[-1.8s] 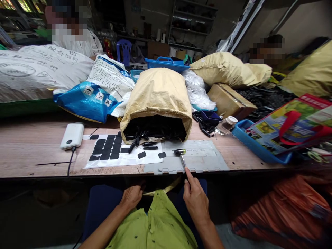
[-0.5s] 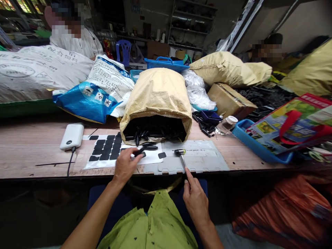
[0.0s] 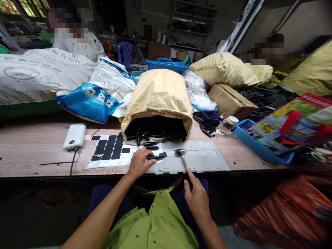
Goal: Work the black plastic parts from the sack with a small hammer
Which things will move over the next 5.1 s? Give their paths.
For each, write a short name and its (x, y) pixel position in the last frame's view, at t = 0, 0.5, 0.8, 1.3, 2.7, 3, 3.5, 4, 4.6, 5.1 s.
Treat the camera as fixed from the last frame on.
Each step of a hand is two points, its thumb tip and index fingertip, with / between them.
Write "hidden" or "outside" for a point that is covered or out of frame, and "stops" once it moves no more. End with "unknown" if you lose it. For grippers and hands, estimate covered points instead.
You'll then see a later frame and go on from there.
small hammer: (185, 164) (165, 169) (159, 170) (171, 167) (185, 162) (185, 162) (184, 163) (184, 163) (169, 167) (162, 167)
black plastic part: (152, 148) (152, 148) (152, 148) (152, 148) (152, 148) (152, 148) (152, 148) (153, 153) stops
left hand: (155, 159)/(153, 156) (155, 160)/(154, 157) (154, 160)/(153, 159) (155, 161)/(154, 158) (140, 190)/(145, 184) (143, 190)/(145, 191) (153, 150)/(153, 146) (155, 154)/(153, 152) stops
right hand: (189, 181)/(187, 167) (171, 186)/(171, 171) (166, 187)/(164, 172) (176, 184)/(174, 170) (189, 181)/(188, 167) (189, 181)/(188, 167) (189, 181)/(187, 166) (189, 180)/(188, 166) (173, 182)/(172, 167) (168, 181)/(165, 167)

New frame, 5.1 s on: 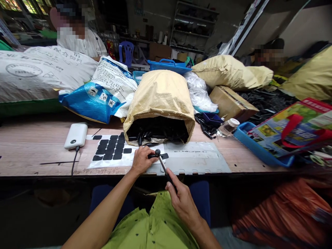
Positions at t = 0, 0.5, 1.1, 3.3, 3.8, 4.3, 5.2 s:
small hammer: (164, 168) (178, 164) (184, 163) stops
black plastic part: (155, 156) (156, 156) (162, 177) hidden hidden hidden hidden
black plastic part: (153, 145) (153, 145) (153, 145) (153, 145) (153, 145) (153, 145) (156, 154)
left hand: (157, 157)/(156, 155) (157, 158)/(156, 155) (160, 178)/(162, 175) unknown
right hand: (170, 183)/(167, 168) (181, 180)/(180, 166) (189, 179)/(187, 167) stops

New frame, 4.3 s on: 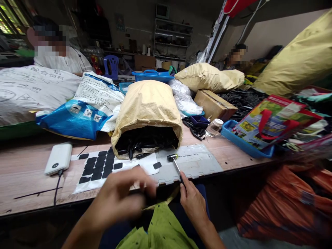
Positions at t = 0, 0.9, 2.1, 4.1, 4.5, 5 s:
small hammer: (177, 169) (177, 169) (154, 181) (176, 169) stops
black plastic part: (143, 156) (148, 164) (147, 168) hidden hidden hidden
right hand: (184, 185)/(181, 172) (184, 185)/(181, 172) (161, 197)/(157, 181) (183, 189)/(180, 174) stops

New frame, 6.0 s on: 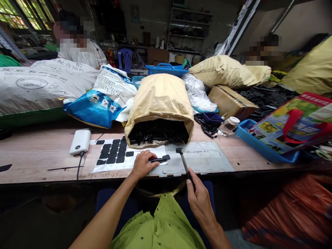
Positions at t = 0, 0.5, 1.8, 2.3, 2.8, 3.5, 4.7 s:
small hammer: (185, 167) (163, 172) (189, 163) stops
black plastic part: (159, 160) (156, 160) (163, 168) hidden hidden hidden hidden
black plastic part: hidden hidden hidden hidden hidden (137, 137) (157, 157)
left hand: (157, 162)/(156, 159) (156, 161)/(156, 160) (160, 171)/(163, 168) unknown
right hand: (188, 180)/(187, 168) (169, 184)/(165, 170) (195, 179)/(192, 167) stops

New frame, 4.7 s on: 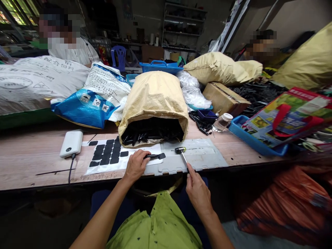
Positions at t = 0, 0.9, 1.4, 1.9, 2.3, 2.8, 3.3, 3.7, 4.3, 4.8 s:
small hammer: (185, 160) (160, 168) (162, 169) (183, 161) stops
black plastic part: (153, 156) (150, 157) (151, 158) (152, 157) (160, 169) hidden hidden hidden hidden hidden
black plastic part: hidden hidden hidden hidden hidden hidden hidden hidden (142, 134) (154, 151)
left hand: (149, 157)/(151, 154) (151, 160)/(152, 155) (150, 159)/(152, 156) (151, 159)/(152, 156) (156, 172)/(158, 168) unknown
right hand: (190, 176)/(188, 164) (166, 183)/(162, 167) (168, 183)/(164, 168) (189, 175)/(187, 164) stops

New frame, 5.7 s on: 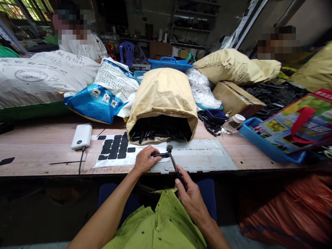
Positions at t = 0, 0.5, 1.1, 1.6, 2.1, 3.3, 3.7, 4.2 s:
small hammer: (175, 165) (167, 167) (184, 163) (191, 160) stops
right hand: (178, 179)/(177, 165) (172, 180)/(169, 166) (188, 176)/(187, 164) (196, 177)/(194, 164) stops

